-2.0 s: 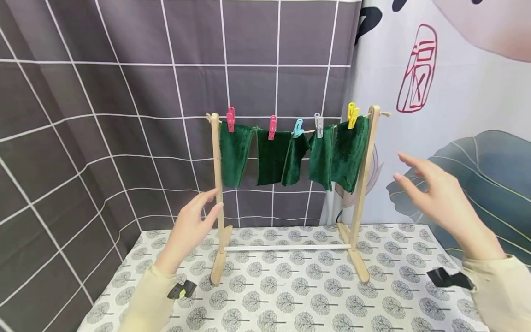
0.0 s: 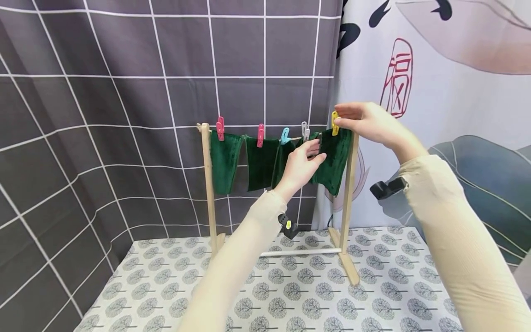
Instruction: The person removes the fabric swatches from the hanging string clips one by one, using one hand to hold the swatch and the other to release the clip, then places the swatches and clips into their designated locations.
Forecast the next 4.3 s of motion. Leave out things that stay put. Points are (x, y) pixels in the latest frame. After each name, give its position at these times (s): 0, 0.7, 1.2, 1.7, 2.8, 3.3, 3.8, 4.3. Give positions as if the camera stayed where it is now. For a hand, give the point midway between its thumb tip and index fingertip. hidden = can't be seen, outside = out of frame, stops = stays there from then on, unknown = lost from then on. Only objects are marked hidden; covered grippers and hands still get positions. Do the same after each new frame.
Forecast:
green fabric swatch: (334, 161) (335, 164) (336, 163) (336, 161) (328, 211) (305, 235) (253, 240) (201, 235)
yellow clothespin: (335, 123) (335, 124) (336, 125) (337, 123) (356, 134) (369, 159) (376, 181) (387, 199)
left hand: (326, 147) (329, 145) (329, 146) (329, 146) (330, 184) (313, 207) (263, 210) (200, 209)
right hand: (338, 113) (336, 115) (336, 116) (339, 111) (363, 125) (375, 147) (380, 170) (390, 190)

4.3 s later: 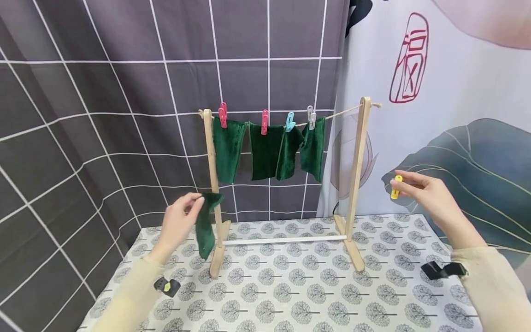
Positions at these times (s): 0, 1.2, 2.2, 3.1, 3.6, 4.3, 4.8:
green fabric swatch: (206, 224) (192, 244) (204, 254) (207, 257) (207, 258) (203, 255) (203, 255)
yellow clothespin: (396, 187) (386, 229) (373, 249) (370, 255) stops
left hand: (205, 198) (196, 220) (211, 235) (214, 245) (214, 246) (202, 236) (202, 214)
right hand: (399, 178) (389, 223) (374, 242) (368, 249) (368, 251) (372, 244) (385, 229)

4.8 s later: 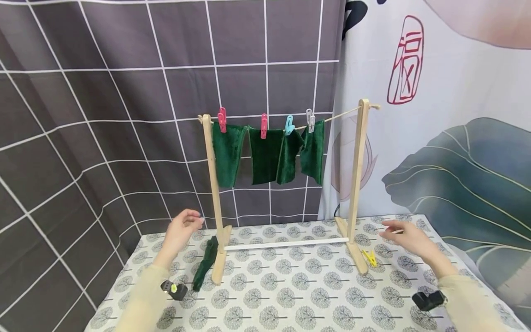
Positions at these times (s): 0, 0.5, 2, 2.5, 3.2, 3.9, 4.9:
left hand: (203, 219) (222, 206) (307, 157) (308, 146) stops
right hand: (387, 230) (383, 212) (333, 117) (318, 112) (311, 114) (313, 116) (318, 102)

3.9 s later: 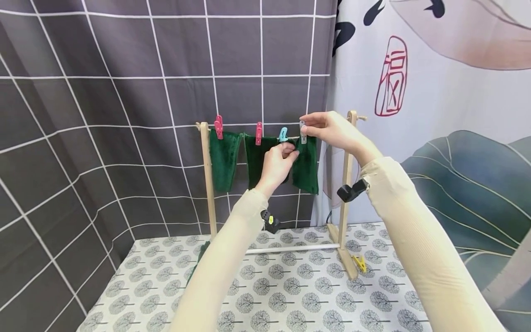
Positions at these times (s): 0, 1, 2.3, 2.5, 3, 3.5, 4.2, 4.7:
green fabric swatch: (306, 166) (304, 164) (272, 210) (265, 212) (227, 215) (190, 221) (170, 249) (174, 260)
gray clothespin: (303, 132) (307, 125) (354, 153) (362, 160) (384, 183) (393, 206) (391, 241) (380, 254)
left hand: (301, 150) (302, 151) (273, 193) (266, 196) (228, 201) (182, 210) (171, 228) (178, 242)
right hand: (305, 124) (310, 112) (360, 143) (368, 151) (393, 174) (400, 199) (396, 235) (383, 248)

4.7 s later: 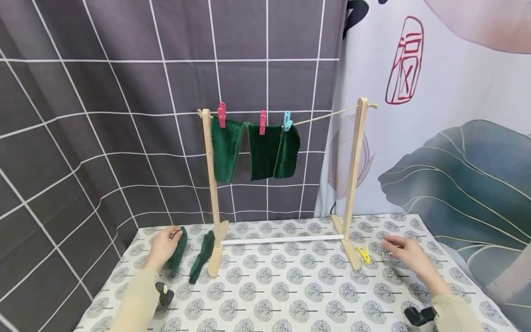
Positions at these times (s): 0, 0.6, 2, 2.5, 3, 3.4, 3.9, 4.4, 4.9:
green fabric swatch: (178, 250) (188, 254) (189, 253) (189, 252) (189, 252) (186, 249) stops
gray clothespin: (386, 247) (380, 253) (374, 255) stops
left hand: (182, 233) (185, 243) (188, 244) (188, 245) (188, 247) (182, 244) (181, 214) (208, 200) (237, 181)
right hand: (389, 241) (382, 247) (378, 253) (378, 252) (382, 249) (391, 241) (399, 217) (373, 193) (353, 161)

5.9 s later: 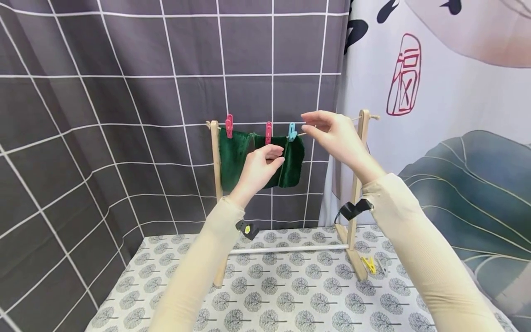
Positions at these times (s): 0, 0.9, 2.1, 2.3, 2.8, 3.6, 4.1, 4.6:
green fabric swatch: (292, 162) (291, 163) (290, 169) (289, 170) (289, 178) (263, 187) (242, 190) (208, 195)
light blue clothespin: (292, 132) (291, 130) (293, 135) (293, 133) (307, 127) (332, 131) (353, 137) (375, 146)
left hand: (287, 154) (291, 144) (291, 150) (291, 152) (289, 161) (270, 170) (245, 175) (209, 177)
right hand: (306, 123) (294, 125) (296, 127) (297, 124) (311, 118) (340, 121) (362, 128) (384, 137)

